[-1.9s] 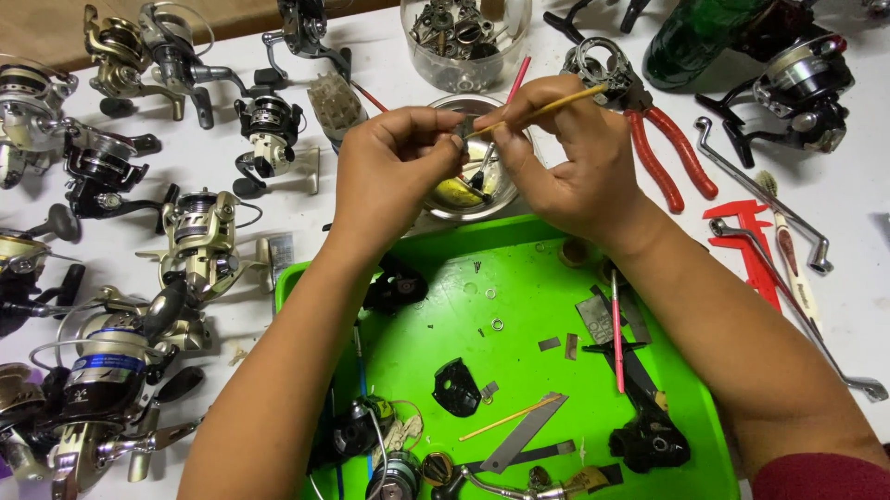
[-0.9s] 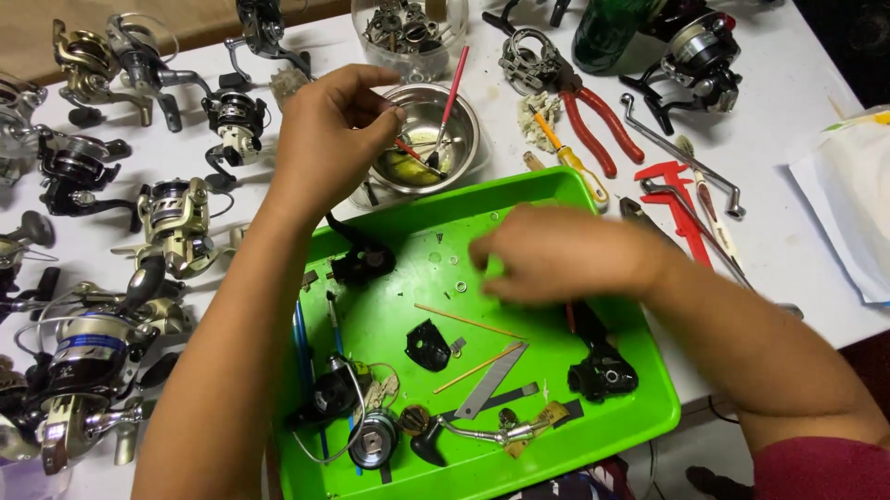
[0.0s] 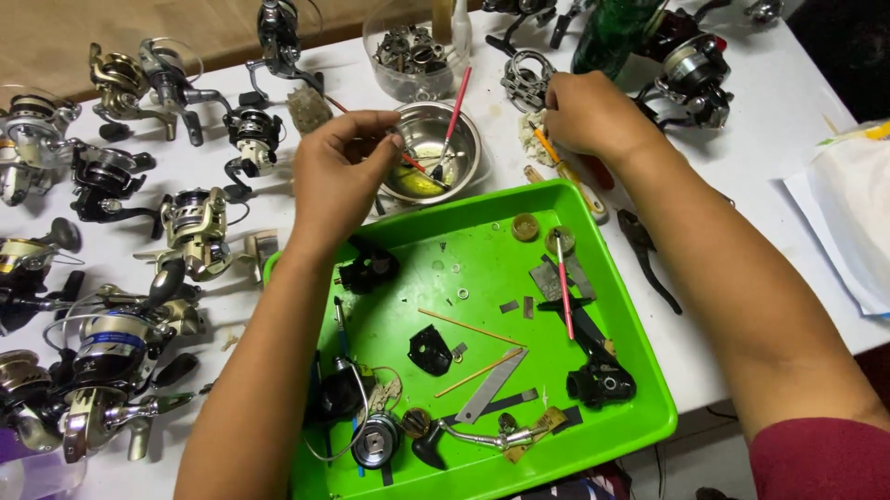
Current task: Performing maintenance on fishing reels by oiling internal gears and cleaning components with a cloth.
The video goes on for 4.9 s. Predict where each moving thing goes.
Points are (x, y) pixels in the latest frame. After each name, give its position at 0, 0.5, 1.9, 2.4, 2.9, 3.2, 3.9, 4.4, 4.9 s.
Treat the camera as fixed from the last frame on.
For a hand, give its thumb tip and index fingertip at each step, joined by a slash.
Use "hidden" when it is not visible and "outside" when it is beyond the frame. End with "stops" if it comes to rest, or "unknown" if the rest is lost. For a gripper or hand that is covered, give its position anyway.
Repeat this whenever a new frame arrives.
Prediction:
small stained rag: (535, 135) (544, 121) hidden (406, 168) (386, 176) (413, 175) (402, 166) (401, 145) (382, 160)
left hand: (399, 138)/(400, 122) (395, 139)/(387, 132) (383, 131)/(380, 114) (392, 134)/(394, 106) (394, 133)/(382, 121) (410, 142)/(404, 108) (393, 160)/(400, 110) (395, 140)/(391, 102) (325, 114)/(366, 81)
right hand: (554, 118)/(552, 117) (574, 94)/(561, 87) unknown

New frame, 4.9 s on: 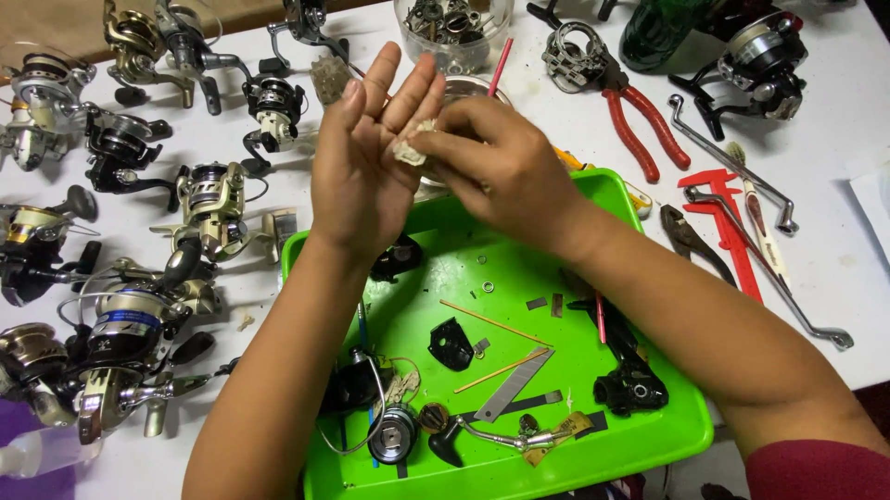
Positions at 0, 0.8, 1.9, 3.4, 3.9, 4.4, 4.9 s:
small stained rag: (413, 144) (431, 111) (415, 148) (419, 179) (405, 67) (385, 160) (394, 130)
left hand: (353, 90)/(398, 53) (456, 191)/(479, 149) (414, 252)/(301, 57) (432, 264)/(324, 112) (435, 268)/(302, 108) (394, 239)/(272, 93) (270, 237)/(177, 66)
right hand: (425, 152)/(411, 135) (446, 95)/(435, 94) (415, 106)/(405, 104) (399, 150)/(380, 134) (427, 69)/(416, 46) (406, 169)/(386, 151) (388, 150)/(380, 140)

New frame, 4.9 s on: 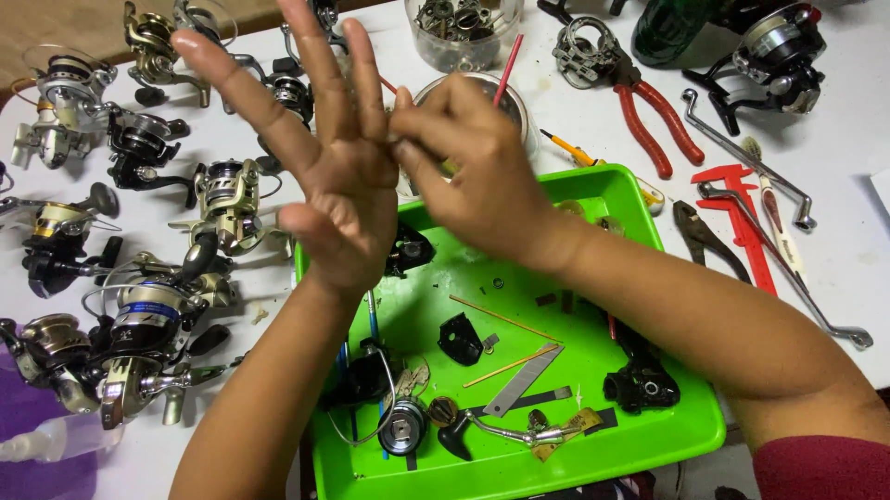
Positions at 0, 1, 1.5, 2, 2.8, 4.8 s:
small stained rag: (405, 124) (424, 62) (412, 125) (429, 145) (451, 160) (498, 219)
left hand: (285, 224)/(197, 63) (381, 111)/(389, 91) (415, 145)/(401, 148) (435, 160)/(448, 130) (447, 168)/(453, 158) (320, 94)/(409, 59)
right hand: (400, 143)/(392, 133) (433, 77)/(424, 53) (419, 148)/(410, 133) (445, 155)/(428, 142) (462, 166)/(453, 162) unknown

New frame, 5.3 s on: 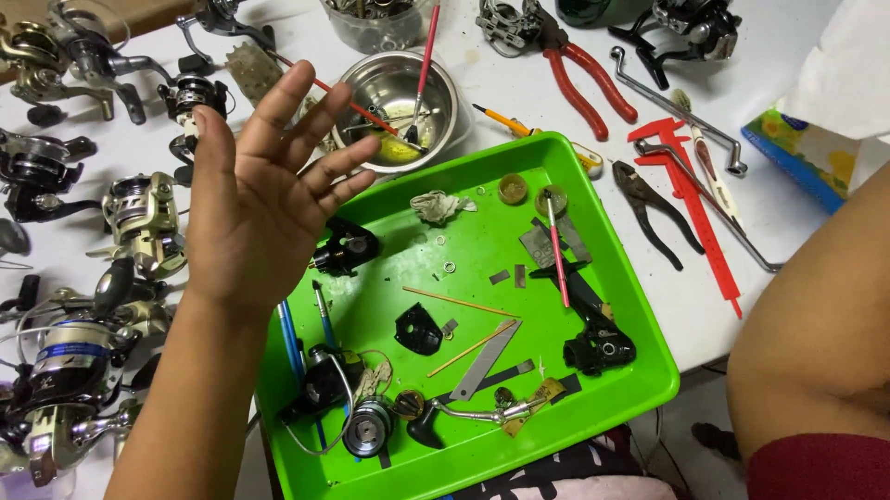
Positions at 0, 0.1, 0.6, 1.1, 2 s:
white paper tissue: hidden hidden (590, 42) (216, 142) (300, 83)
left hand: (200, 119)/(313, 72) (198, 122)/(309, 76) (239, 86)/(313, 21) (92, 76)/(182, 102) (275, 78)/(267, 6)

